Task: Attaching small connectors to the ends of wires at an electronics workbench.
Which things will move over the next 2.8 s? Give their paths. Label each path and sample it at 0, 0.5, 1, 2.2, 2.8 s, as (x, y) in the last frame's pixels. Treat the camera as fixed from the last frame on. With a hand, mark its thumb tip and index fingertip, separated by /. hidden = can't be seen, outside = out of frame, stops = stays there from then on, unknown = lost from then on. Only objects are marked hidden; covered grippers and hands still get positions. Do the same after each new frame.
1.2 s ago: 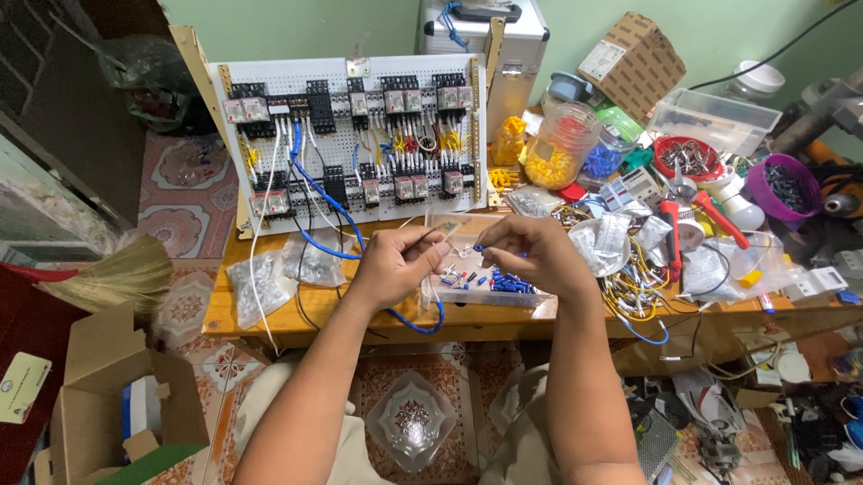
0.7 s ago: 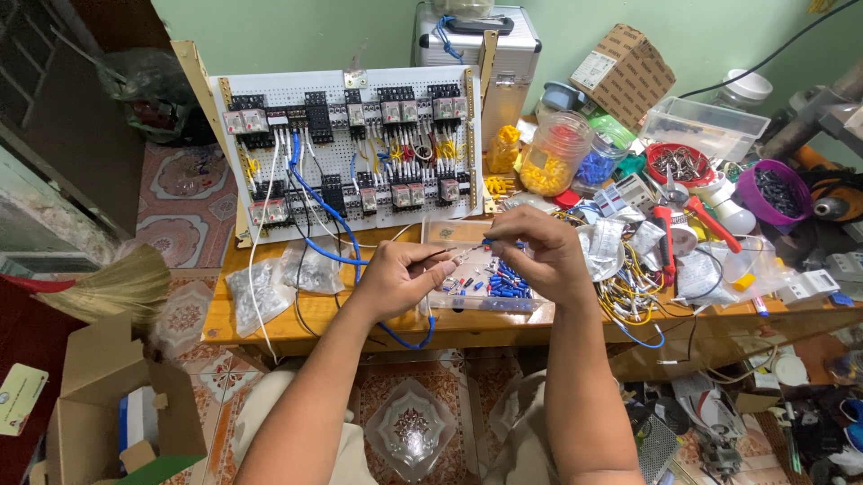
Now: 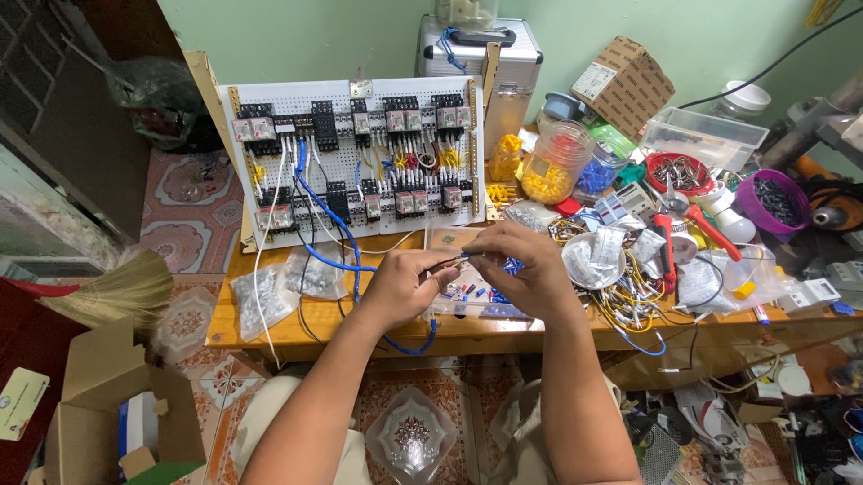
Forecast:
thin black and white wires: (440, 264) (446, 261) (446, 263) (424, 248) (428, 249)
small blue connector: (467, 253) (428, 270) (431, 273) hidden hidden
left hand: (455, 268)/(465, 264) (457, 270)/(449, 287) (455, 267)/(452, 286) (425, 245)/(439, 246) (432, 250)/(444, 246)
right hand: (473, 258)/(464, 248) (455, 264)/(448, 252) (457, 260)/(454, 254) (472, 294)/(465, 292) (476, 273)/(479, 268)

